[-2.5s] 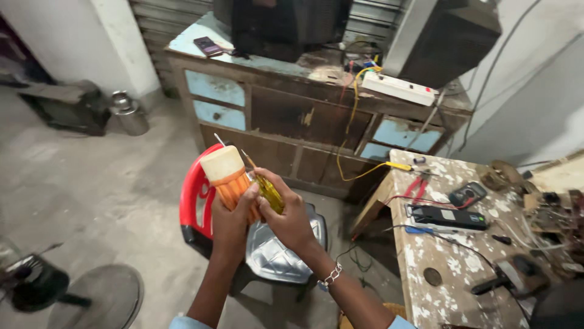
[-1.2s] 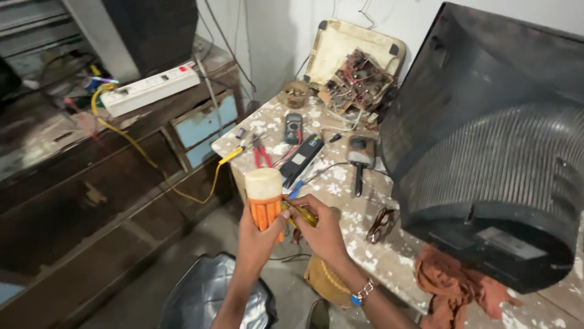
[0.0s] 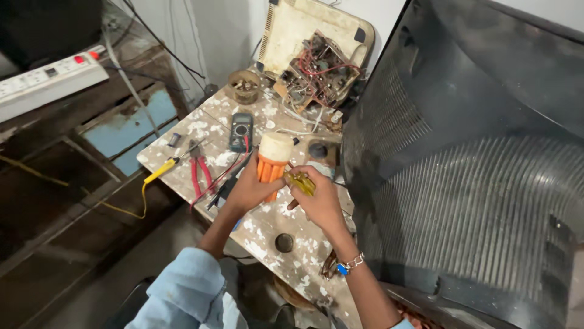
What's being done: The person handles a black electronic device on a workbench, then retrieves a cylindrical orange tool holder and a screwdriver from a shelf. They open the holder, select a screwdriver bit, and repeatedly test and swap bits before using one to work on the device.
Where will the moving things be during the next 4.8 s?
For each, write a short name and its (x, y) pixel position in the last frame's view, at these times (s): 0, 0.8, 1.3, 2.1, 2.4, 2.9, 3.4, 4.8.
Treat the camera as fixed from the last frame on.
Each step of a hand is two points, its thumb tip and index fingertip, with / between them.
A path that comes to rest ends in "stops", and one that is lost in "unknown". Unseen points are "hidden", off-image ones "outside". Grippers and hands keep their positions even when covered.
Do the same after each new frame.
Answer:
orange ribbed bit holder: (270, 171) (283, 205) (292, 217) (305, 236) (312, 227) (302, 224) stops
cream plastic cap: (276, 147) (294, 190) (297, 220) (318, 229) (321, 217) (308, 219) stops
slim amber-yellow screwdriver: (302, 183) (300, 225) (311, 260) (313, 257) (316, 251) (322, 239) (299, 217) (253, 215)
thick yellow screwdriver handle: (292, 181) (281, 244) hidden hidden hidden (299, 255) stops
long steel screwdriver bit: hidden (311, 193) (310, 236) hidden hidden hidden hidden (282, 212)
long black electronic device: (228, 187) (228, 187) (228, 187) (228, 187) (228, 187) (228, 187) (244, 188) (229, 195)
left hand: (285, 182)/(273, 152) (292, 221)/(304, 196) (300, 246)/(306, 219) (309, 247)/(313, 222) (313, 241)/(317, 208) (281, 221)/(285, 192) (262, 211)/(254, 173) (230, 239)/(241, 197)
right hand: (292, 188)/(290, 173) (287, 222)/(307, 222) (301, 261)/(316, 248) (309, 253)/(322, 242) (310, 247)/(321, 238) (327, 252)/(330, 238) (289, 216)/(297, 216) (241, 216)/(249, 214)

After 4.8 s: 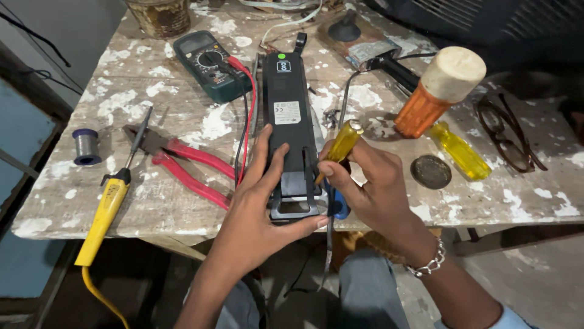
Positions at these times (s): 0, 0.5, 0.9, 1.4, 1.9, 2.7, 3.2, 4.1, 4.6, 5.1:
orange ribbed bit holder: (421, 112) (421, 112) (421, 112) (421, 112) (421, 112) (421, 112) (421, 112) (421, 112) (426, 112) (417, 135)
cream plastic cap: (454, 74) (454, 74) (454, 74) (454, 74) (454, 74) (454, 74) (454, 74) (454, 74) (465, 67) (458, 87)
slim amber-yellow screwdriver: (339, 149) (342, 150) (340, 148) (351, 160) (340, 150) (403, 117) (463, 147) (465, 203) stops
left hand: (324, 224)/(285, 147) (321, 226)/(284, 151) (320, 224)/(282, 150) (320, 224)/(284, 150) (321, 224)/(283, 152) (318, 224)/(284, 151) (310, 226)/(278, 153) (300, 227)/(275, 154) (380, 182)/(341, 103) (430, 146)/(408, 102)
right hand: (320, 166)/(328, 156) (328, 181)/(321, 141) (319, 165)/(318, 148) (342, 168)/(325, 136) (322, 158)/(326, 112) (436, 95)/(427, 88) (412, 159)/(437, 161) (429, 114)/(478, 73) (427, 89)/(478, 36) (424, 99)/(419, 74)

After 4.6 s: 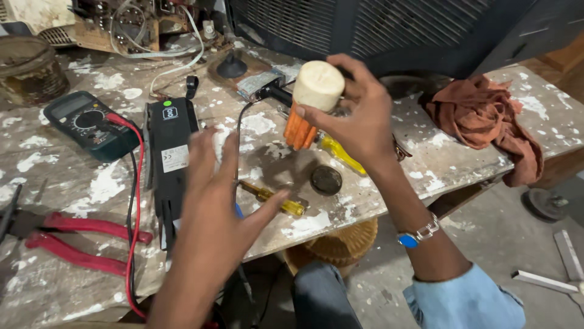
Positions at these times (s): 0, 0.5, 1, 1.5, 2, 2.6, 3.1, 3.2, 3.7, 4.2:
orange ribbed bit holder: (301, 128) (293, 151) (292, 157) (288, 151) (289, 132) (291, 129) (290, 132) (290, 133) (295, 123) (294, 120)
cream plastic cap: (318, 86) (306, 106) (304, 112) (301, 106) (301, 87) (302, 83) (302, 91) (302, 92) (312, 81) (314, 77)
left hand: (282, 198)/(226, 135) (315, 156)/(287, 122) (319, 175)/(311, 150) (305, 172)/(300, 158) (317, 148)/(299, 136) (319, 140)/(295, 121) (311, 153)/(297, 135) (308, 155)/(295, 135) (318, 140)/(296, 115) (317, 143)/(306, 125)
right hand: (299, 108)/(327, 59) (283, 120)/(283, 98) (274, 121)/(281, 99) (274, 116)/(273, 95) (274, 96)/(276, 77) (271, 87)/(277, 77) (276, 98)/(279, 81) (278, 99)/(281, 82) (283, 81)/(289, 71) (285, 77)/(292, 64)

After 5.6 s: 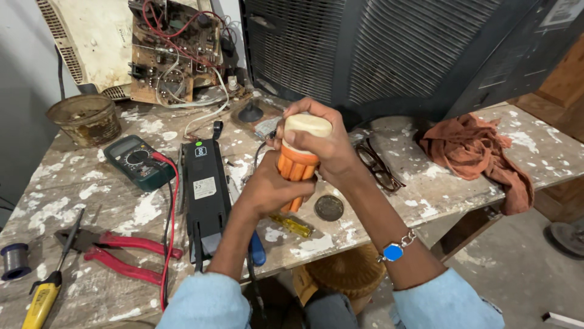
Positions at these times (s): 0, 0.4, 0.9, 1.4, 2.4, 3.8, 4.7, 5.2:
orange ribbed bit holder: (297, 170) (294, 159) (291, 172) (291, 174) (282, 165) (278, 155) (277, 159) (287, 171)
cream plastic cap: (308, 128) (304, 118) (296, 130) (297, 131) (313, 138) (296, 132) (293, 151) (293, 151)
long steel screwdriver bit: hidden hidden hidden hidden hidden (309, 161) (311, 162) (312, 144)
left hand: (312, 187)/(302, 163) (318, 174)/(312, 162) (311, 187)/(307, 174) (310, 190)/(306, 175) (305, 183)/(296, 157) (299, 173)/(285, 149) (287, 173)/(273, 150) (285, 151)/(246, 119)
right hand: (288, 134)/(287, 117) (282, 121)/(286, 108) (277, 136)/(276, 120) (281, 136)/(279, 120) (297, 135)/(307, 129) (298, 133)/(291, 129) (328, 181)/(338, 168) (333, 176)/(341, 168)

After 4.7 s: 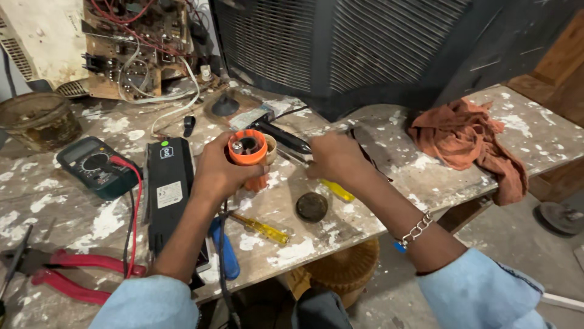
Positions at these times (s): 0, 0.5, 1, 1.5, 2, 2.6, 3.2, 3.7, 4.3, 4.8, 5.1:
orange ribbed bit holder: (250, 157) (236, 152) stops
thick yellow screwdriver handle: (337, 189) (338, 182) (309, 170) (289, 163) (290, 172) (283, 169) (287, 148) (285, 160) (281, 152) stops
long steel screwdriver bit: (291, 156) (289, 137) (261, 83) (229, 84) (250, 83) (268, 91) (339, 74) (322, 80) (323, 71) (325, 73) (325, 79)
left hand: (265, 170)/(250, 145) (259, 147)/(212, 114) (261, 109)/(277, 87) (254, 107)/(262, 98) (270, 108)/(279, 97) (283, 119)/(284, 105) (301, 158)/(294, 160) (305, 178)/(295, 185) (297, 168)/(283, 182) stops
right hand: (311, 175)/(322, 161) (315, 170)/(323, 161) (304, 141)/(281, 149) (277, 148)/(260, 146) (277, 142)/(260, 137) (285, 144)/(272, 142) (310, 124)/(294, 122) (307, 142)/(284, 134) (305, 134)/(287, 121) (306, 134)/(286, 121) (301, 137)/(286, 126)

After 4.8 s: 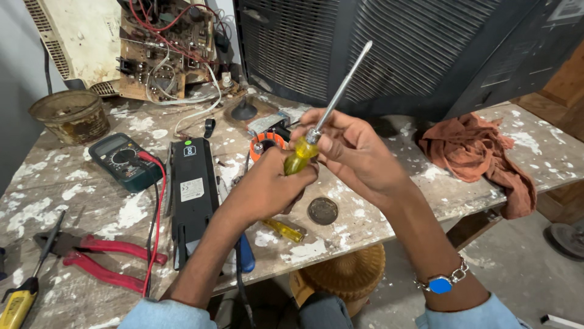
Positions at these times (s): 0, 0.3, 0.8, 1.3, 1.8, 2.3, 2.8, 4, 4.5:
thick yellow screwdriver handle: (299, 156) (298, 159) (304, 160) (311, 156) (316, 156) (309, 160) (298, 175) (285, 194) (289, 195)
long steel screwdriver bit: (345, 85) (344, 90) (358, 94) (361, 85) (353, 87) (330, 96) (338, 102) (325, 184) (325, 184)
left hand: (312, 174)/(299, 189) (312, 176)/(301, 187) (317, 174)/(305, 183) (322, 172)/(309, 182) (333, 178)/(314, 188) (331, 176)/(319, 188) (317, 180)/(310, 187) (297, 206)/(300, 191) (299, 203)/(296, 188)
right hand: (324, 140)/(305, 128) (319, 143)/(305, 132) (352, 96)/(340, 104) (361, 87)/(347, 92) (357, 79)/(346, 84) (334, 94)/(332, 87) (349, 87)/(331, 83) (315, 150)/(314, 144) (287, 139)/(285, 130)

